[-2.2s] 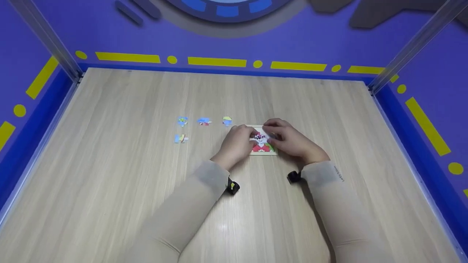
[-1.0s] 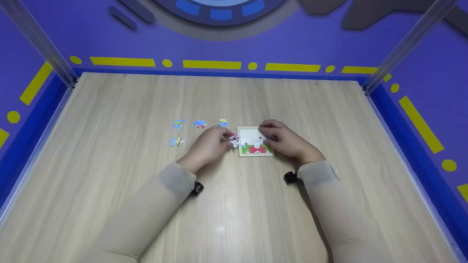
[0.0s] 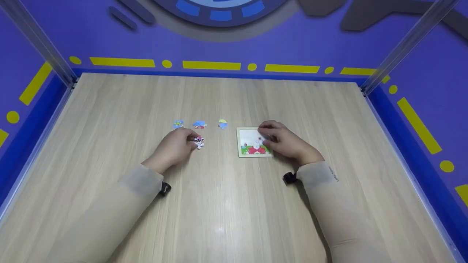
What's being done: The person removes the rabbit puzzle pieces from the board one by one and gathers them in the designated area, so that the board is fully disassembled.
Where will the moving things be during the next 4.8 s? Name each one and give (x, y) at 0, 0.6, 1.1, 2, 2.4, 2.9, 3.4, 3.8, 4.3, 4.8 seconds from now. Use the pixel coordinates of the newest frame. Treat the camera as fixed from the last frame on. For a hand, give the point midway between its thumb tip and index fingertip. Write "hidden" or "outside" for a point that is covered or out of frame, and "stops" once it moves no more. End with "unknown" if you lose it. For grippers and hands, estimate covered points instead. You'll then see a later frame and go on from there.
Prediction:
white and pale blue puzzle piece: (260, 142) (260, 142) (260, 142) (260, 142) (263, 141) (263, 140) (263, 139) (262, 138) (261, 137) (243, 132)
left hand: (201, 145) (201, 143) (240, 137) (262, 143) (262, 144) (263, 145) (262, 141) (261, 141) (259, 138) (242, 131)

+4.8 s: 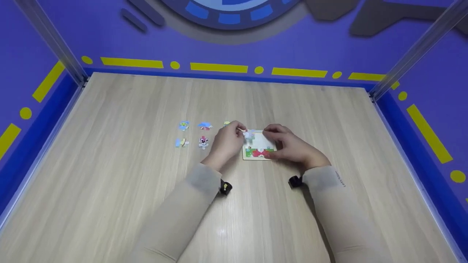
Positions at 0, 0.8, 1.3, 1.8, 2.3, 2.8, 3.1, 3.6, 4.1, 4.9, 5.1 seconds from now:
white and pale blue puzzle piece: (248, 135) (230, 142) (228, 144) (229, 146) hidden hidden hidden hidden hidden hidden hidden
green corner puzzle piece: (249, 153) (249, 153) (249, 153) (249, 153) (249, 153) (250, 151) (250, 151) (250, 151) (251, 150) (244, 150) (231, 152)
left hand: (246, 134) (228, 141) (227, 146) (226, 145) (250, 146) (254, 153) (254, 156) (253, 155) (254, 155) (248, 154) (234, 156)

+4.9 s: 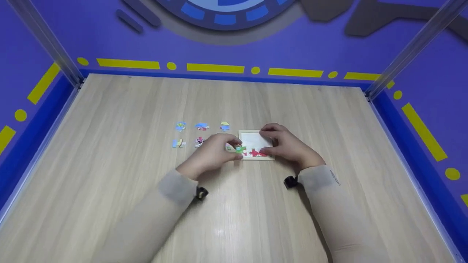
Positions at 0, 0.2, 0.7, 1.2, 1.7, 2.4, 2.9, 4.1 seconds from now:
green corner puzzle piece: (241, 150) (228, 153) (181, 167) (177, 167) stops
left hand: (245, 154) (231, 156) (188, 169) (182, 169) (180, 168) (216, 150) (256, 148) (259, 154)

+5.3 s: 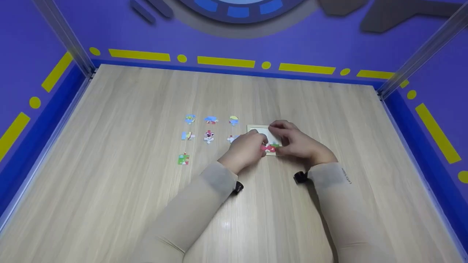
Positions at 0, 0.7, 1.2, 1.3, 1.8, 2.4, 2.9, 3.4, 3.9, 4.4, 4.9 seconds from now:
red and white puzzle piece: (268, 148) (261, 148) (230, 153) (222, 152) (211, 156) (208, 158) (209, 159) (207, 159) stops
left hand: (268, 151) (262, 150) (233, 155) (225, 155) (213, 160) (210, 162) (216, 159) (246, 153) (272, 147) (276, 150) (276, 150)

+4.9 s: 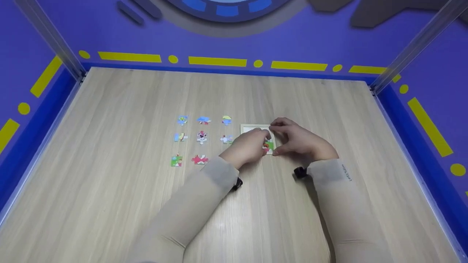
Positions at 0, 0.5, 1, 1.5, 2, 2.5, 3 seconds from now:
green and red corner puzzle piece: (268, 147) (265, 148) (245, 152) (229, 157) stops
left hand: (270, 148) (265, 148) (248, 153) (233, 158) (230, 160) stops

